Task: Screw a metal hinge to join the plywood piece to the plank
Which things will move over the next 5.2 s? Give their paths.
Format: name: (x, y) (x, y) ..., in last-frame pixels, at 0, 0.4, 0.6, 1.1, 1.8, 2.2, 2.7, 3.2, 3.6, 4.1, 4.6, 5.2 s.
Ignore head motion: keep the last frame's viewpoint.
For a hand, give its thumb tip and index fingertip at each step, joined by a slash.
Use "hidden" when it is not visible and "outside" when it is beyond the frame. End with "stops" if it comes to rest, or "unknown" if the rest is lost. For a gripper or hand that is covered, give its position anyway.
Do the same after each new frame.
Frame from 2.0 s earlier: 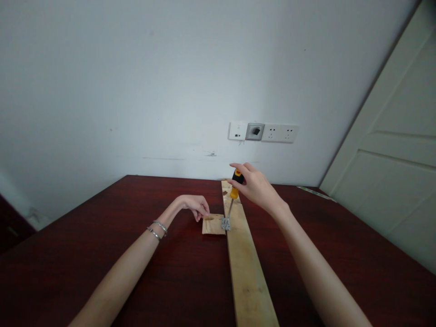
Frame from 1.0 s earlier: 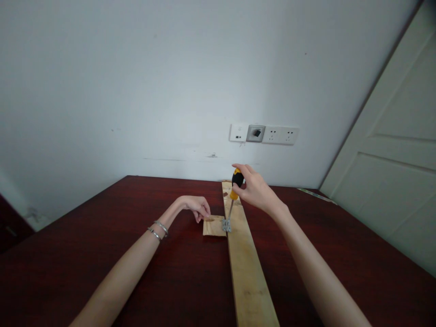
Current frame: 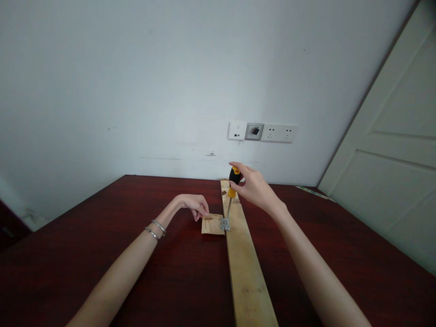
yellow and black screwdriver: (233, 188) (232, 189) (232, 188) (233, 186) (237, 183) (239, 183) (240, 184) (242, 184) (241, 184) (243, 183) (239, 187) (236, 192)
left hand: (208, 217)/(207, 218) (208, 218)/(207, 218) (208, 218)/(207, 218) (208, 218)/(207, 218) (208, 219)/(208, 217) (209, 210)/(209, 211) (223, 220)/(228, 219) stops
right hand: (232, 182)/(228, 165) (231, 182)/(228, 167) (231, 182)/(227, 165) (232, 181)/(230, 163) (240, 177)/(235, 157) (242, 175)/(238, 156) (242, 176)/(238, 156) (243, 176)/(238, 157) (243, 177)/(238, 157) (244, 176)/(239, 156) (239, 181)/(236, 166) (236, 187)/(234, 174)

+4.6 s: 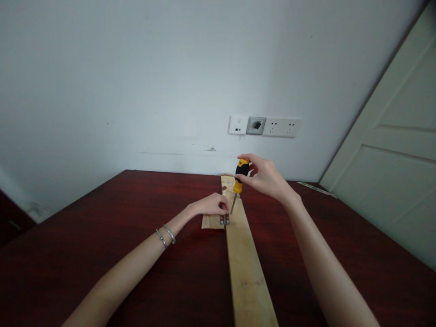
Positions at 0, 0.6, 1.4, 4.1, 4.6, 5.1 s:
yellow and black screwdriver: (239, 182) (236, 187) (238, 187) hidden (266, 167) (249, 177)
left hand: (226, 213)/(228, 213) (226, 213)/(227, 213) (226, 211)/(229, 211) (110, 219)/(114, 216) (171, 174)/(172, 167) (216, 202)/(219, 194)
right hand: (239, 175)/(237, 160) (237, 181)/(235, 169) (238, 183)/(236, 171) unknown

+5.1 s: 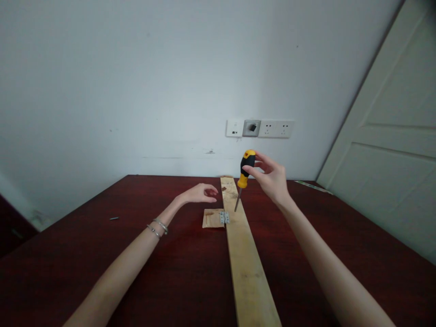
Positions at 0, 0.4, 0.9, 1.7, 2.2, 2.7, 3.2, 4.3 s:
yellow and black screwdriver: (245, 175) (235, 182) (233, 185) (231, 186) (230, 187) (232, 185) (234, 183) (252, 169)
left hand: (216, 202)/(218, 194) (219, 228)/(221, 207) (219, 233)/(221, 213) (219, 232)/(221, 213) (220, 232)/(221, 214) (219, 233)/(221, 214) (219, 233)/(221, 213) (224, 205)/(224, 205)
right hand: (245, 167)/(249, 152) (234, 176)/(238, 159) (231, 179)/(235, 163) (230, 180)/(232, 165) (229, 181)/(233, 166) (231, 180)/(235, 165) (233, 178)/(237, 163) (253, 163)/(263, 148)

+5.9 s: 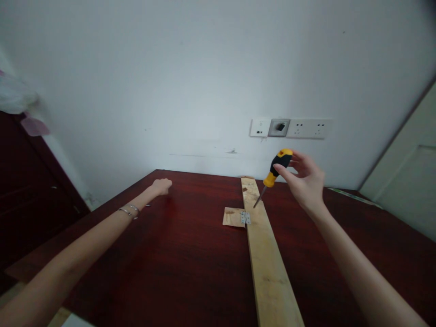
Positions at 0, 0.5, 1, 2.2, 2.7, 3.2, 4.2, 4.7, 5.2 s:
yellow and black screwdriver: (274, 174) (253, 178) (249, 180) (247, 182) (254, 173) (249, 166) (248, 168) stops
small plywood piece: (233, 217) (233, 217) (235, 217) (234, 215) (234, 208) (233, 204) (234, 207) stops
metal hinge: (245, 218) (245, 218) (245, 218) (243, 217) (242, 209) (241, 204) (244, 208) stops
left hand: (166, 193)/(169, 190) (233, 233)/(241, 202) (238, 233)/(241, 214) (239, 229)/(238, 215) (238, 221)/(238, 209) (238, 217)/(234, 208) (239, 219)/(236, 210) stops
right hand: (275, 167)/(285, 152) (253, 172)/(258, 158) (248, 176)/(253, 161) (245, 179)/(249, 163) (257, 169)/(261, 152) (250, 159)/(254, 142) (244, 164)/(248, 145) (243, 164)/(252, 145) (245, 164)/(249, 147)

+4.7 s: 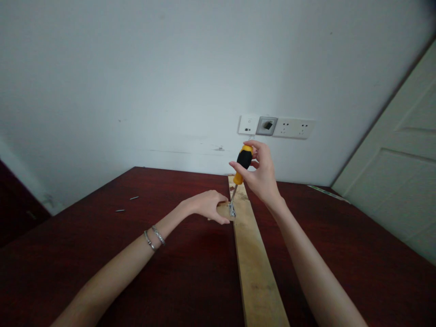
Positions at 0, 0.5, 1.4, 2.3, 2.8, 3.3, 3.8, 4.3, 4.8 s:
right hand: (233, 164)/(243, 144) (235, 164)/(239, 146) (236, 168)/(236, 148) (236, 169)/(237, 146) (234, 169)/(236, 152) (238, 167)/(239, 148) (242, 165)/(243, 143) (240, 165)/(236, 148) (235, 169)/(236, 150)

